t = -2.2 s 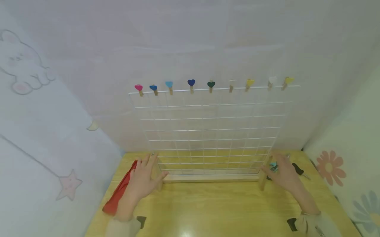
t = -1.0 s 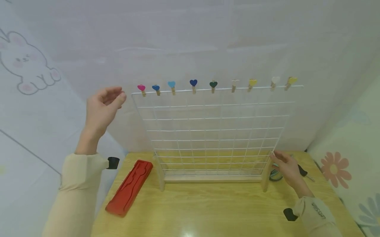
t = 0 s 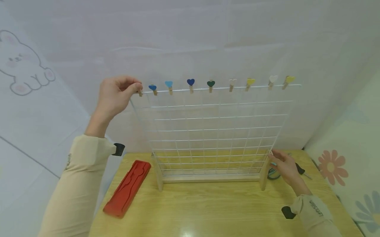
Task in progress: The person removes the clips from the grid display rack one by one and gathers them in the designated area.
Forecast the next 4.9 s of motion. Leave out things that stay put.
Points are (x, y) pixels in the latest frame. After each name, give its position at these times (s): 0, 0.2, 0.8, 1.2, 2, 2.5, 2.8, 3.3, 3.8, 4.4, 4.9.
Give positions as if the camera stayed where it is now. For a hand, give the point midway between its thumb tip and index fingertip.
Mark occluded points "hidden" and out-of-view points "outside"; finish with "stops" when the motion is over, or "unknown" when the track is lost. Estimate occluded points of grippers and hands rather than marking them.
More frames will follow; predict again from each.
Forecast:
pink heart clip: (140, 91) (140, 91) (131, 91) (140, 122) (154, 162) (161, 188) (161, 196) (162, 203) (162, 202) (164, 200) (164, 199)
left hand: (136, 85) (136, 84) (126, 85) (135, 117) (150, 160) (156, 185) (157, 193) (157, 200) (158, 199) (157, 198) (149, 185)

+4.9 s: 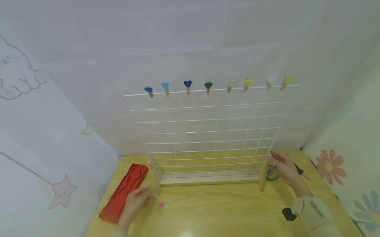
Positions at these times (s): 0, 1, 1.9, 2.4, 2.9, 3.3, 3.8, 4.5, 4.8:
medium blue heart clip: (150, 92) (150, 92) (150, 92) (150, 92) (151, 91) (151, 91) (152, 91) (145, 93) (146, 113)
left hand: (146, 189) (137, 137) (134, 93) (137, 83) (147, 87) (148, 89) (148, 88) (140, 90) (141, 108)

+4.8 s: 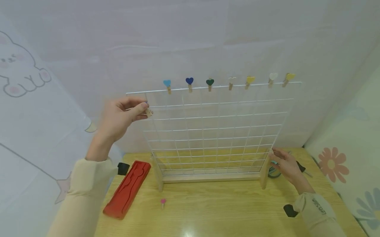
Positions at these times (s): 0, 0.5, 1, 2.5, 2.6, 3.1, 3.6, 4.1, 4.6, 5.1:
medium blue heart clip: (148, 111) (152, 139) (151, 153) (157, 196) (157, 197) (159, 200) stops
left hand: (143, 106) (148, 135) (147, 150) (151, 192) (151, 194) (153, 198) (153, 199) (153, 201) (148, 196) (155, 171)

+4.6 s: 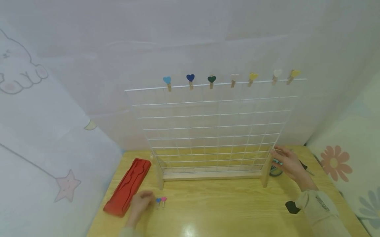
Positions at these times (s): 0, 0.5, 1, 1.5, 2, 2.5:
left hand: (148, 195) (155, 169) (159, 144) (158, 115) (155, 84) (162, 76)

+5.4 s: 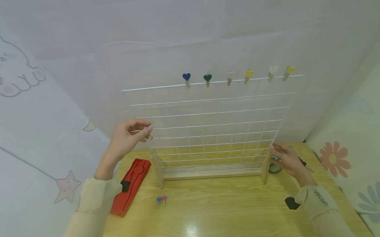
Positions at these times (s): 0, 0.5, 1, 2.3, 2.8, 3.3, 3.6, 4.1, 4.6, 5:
light blue heart clip: (150, 134) (152, 149) (153, 166) (152, 200) stops
left hand: (147, 128) (149, 144) (150, 161) (147, 198) (149, 198) (147, 198) (145, 197) (149, 180) (154, 157) (154, 136)

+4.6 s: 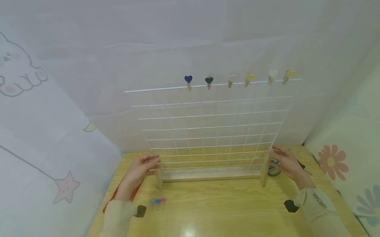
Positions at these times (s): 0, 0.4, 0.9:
left hand: (154, 158) (155, 137) (159, 112)

